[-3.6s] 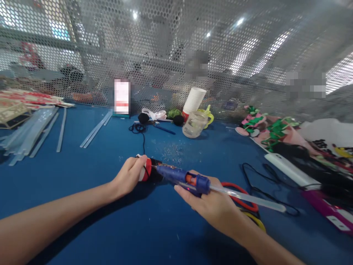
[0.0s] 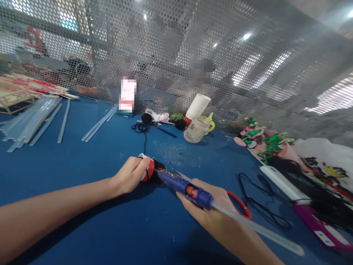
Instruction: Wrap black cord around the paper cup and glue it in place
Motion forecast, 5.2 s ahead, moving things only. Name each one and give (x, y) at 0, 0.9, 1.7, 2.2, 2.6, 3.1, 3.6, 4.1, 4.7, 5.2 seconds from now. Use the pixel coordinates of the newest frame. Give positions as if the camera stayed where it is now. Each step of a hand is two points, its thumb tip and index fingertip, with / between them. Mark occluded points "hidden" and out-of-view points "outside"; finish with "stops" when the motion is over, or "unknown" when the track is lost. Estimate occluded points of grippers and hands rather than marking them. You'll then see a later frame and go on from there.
red and white paper cup wrapped in black cord: (151, 169) (151, 167) (151, 168) (152, 170) (153, 172) (153, 172) (154, 181) (155, 176) (160, 182) (162, 186)
blue hot glue gun: (188, 189) (182, 193) (185, 187) (187, 174) (195, 157) (185, 151) (191, 155) stops
black cord: (142, 129) (142, 129) (142, 129) (142, 129) (142, 129) (142, 129) (140, 128) (142, 130) (151, 135) (151, 134)
left hand: (150, 157)/(140, 174) (149, 153)/(141, 169) (150, 152)/(141, 170) (150, 154)/(141, 174) (155, 162)/(140, 177) (158, 174)/(139, 184) (161, 184)/(147, 191) (155, 164)/(142, 182) (159, 163)/(145, 182) (158, 171)/(144, 190)
right hand: (183, 192)/(185, 198) (182, 197)/(181, 200) (180, 190)/(183, 196) (182, 179)/(181, 186) (189, 166)/(192, 171) (186, 153)/(192, 160) (145, 166)/(148, 175) (154, 149)/(151, 151) (172, 146)/(173, 147) (165, 153)/(167, 153)

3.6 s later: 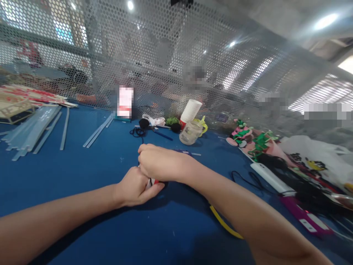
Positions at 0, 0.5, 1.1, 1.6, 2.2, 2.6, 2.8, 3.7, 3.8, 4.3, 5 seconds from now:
red and white paper cup wrapped in black cord: (155, 181) (155, 176) (160, 182) (162, 184) (161, 184) (161, 185) (156, 173) (152, 174) (153, 175) (153, 172) (153, 170)
blue hot glue gun: (185, 152) (185, 152) (185, 152) (185, 152) (185, 152) (185, 152) (185, 152) (185, 152) (185, 152) (185, 152) (196, 153)
black cord: (139, 133) (142, 135) (151, 140) (150, 138) (148, 137) (145, 136) stops
left hand: (161, 183)/(149, 191) (155, 165)/(144, 182) (158, 164)/(146, 182) (158, 171)/(146, 189) (153, 179)/(150, 188) (156, 171)/(144, 187) (149, 152)/(145, 168) (158, 161)/(151, 171) (159, 165)/(149, 173) (153, 162)/(150, 172) (151, 162)/(142, 170)
right hand: (146, 168)/(149, 176) (154, 151)/(151, 154) (169, 149)/(171, 149) (163, 155)/(165, 155) (162, 158)/(162, 157) (156, 167)/(157, 166) (160, 157)/(160, 161) (156, 185)/(157, 167) (156, 185)/(157, 168) (191, 148)/(190, 152) (189, 161)/(189, 166)

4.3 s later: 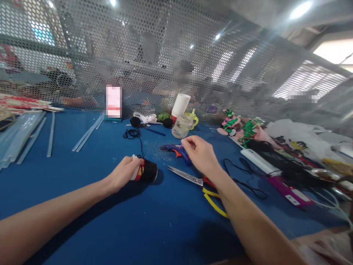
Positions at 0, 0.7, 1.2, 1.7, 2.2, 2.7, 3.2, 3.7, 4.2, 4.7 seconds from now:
blue hot glue gun: (178, 150) (184, 146) (179, 163) (174, 168) (173, 172) (173, 173) (171, 179) (173, 175) stops
left hand: (144, 160)/(142, 170) (142, 160)/(134, 169) (142, 159)/(136, 170) (143, 159)/(137, 169) (143, 159)/(137, 170) (142, 159)/(140, 169) (143, 159)/(141, 169) (143, 159)/(139, 171) (143, 160)/(138, 173) (142, 160)/(136, 172)
right hand: (181, 142)/(180, 146) (179, 155)/(180, 160) (172, 172)/(176, 181) (171, 176)/(173, 179) (172, 180)/(176, 185) (172, 181)/(175, 186) (172, 183)/(179, 191) (172, 181)/(179, 187) (173, 184)/(178, 190) (175, 183)/(179, 188)

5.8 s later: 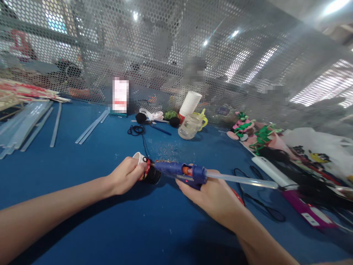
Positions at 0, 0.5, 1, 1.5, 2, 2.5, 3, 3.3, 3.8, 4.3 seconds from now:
blue hot glue gun: (184, 171) (185, 166) (187, 166) (187, 169) (186, 172) (182, 178) (192, 144) (181, 147) (186, 151) (186, 151)
black cord: (137, 131) (137, 131) (137, 131) (137, 131) (137, 131) (137, 131) (137, 131) (137, 131) (137, 132) (149, 136)
right hand: (179, 179)/(181, 185) (180, 177)/(183, 187) (181, 178)/(186, 189) (182, 180)/(185, 191) (183, 184)/(190, 195) (181, 188)/(188, 197) (188, 148)/(189, 156) (182, 147)/(186, 156) (139, 154)/(142, 159) (167, 132)/(170, 137)

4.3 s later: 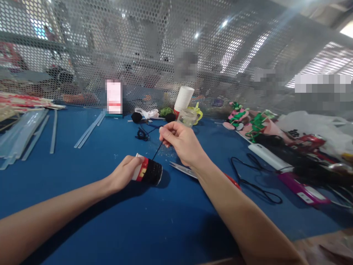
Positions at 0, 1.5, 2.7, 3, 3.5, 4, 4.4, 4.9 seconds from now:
red and white paper cup wrapped in black cord: (148, 171) (151, 176) (147, 170) (145, 171) (145, 173) (143, 172) (142, 169) (140, 169)
blue hot glue gun: (181, 146) (181, 146) (181, 146) (181, 146) (178, 144) (187, 145) (177, 169) (172, 174)
left hand: (144, 158)/(138, 170) (142, 167)/(131, 185) (146, 152)/(146, 168) (150, 160)/(143, 171) (146, 160)/(141, 173) (141, 159)/(134, 176) (140, 157)/(136, 174) (140, 155)/(135, 170)
right hand: (160, 128)/(163, 133) (146, 148)/(150, 151) (149, 185)/(149, 157) (151, 178)/(153, 155) (179, 146)/(180, 143) (181, 156)/(180, 161) (172, 182)/(177, 193) (170, 184)/(171, 183)

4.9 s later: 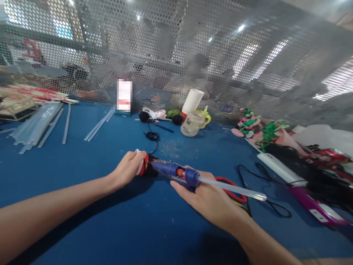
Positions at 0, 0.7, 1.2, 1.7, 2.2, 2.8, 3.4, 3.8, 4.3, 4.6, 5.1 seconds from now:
blue hot glue gun: (176, 172) (175, 176) (173, 182) (173, 182) (176, 178) (175, 182) (177, 178) (178, 178) (181, 176) (182, 173) (182, 169)
left hand: (147, 151)/(140, 165) (146, 152)/(141, 165) (146, 152)/(143, 163) (145, 152)/(142, 163) (146, 152)/(142, 166) (146, 152)/(143, 165) (146, 152)/(143, 167) (148, 152)/(144, 168) (148, 153)/(142, 169) (147, 154)/(140, 172) (147, 157)/(139, 173)
right hand: (174, 181)/(175, 181) (173, 185)/(170, 179) (174, 188)/(173, 192) (174, 189)/(175, 192) (175, 185)/(174, 186) (176, 187)/(177, 191) (178, 185)/(178, 190) (178, 185)/(179, 189) (177, 184)/(179, 184) (177, 180)/(180, 184) (178, 175)/(181, 183)

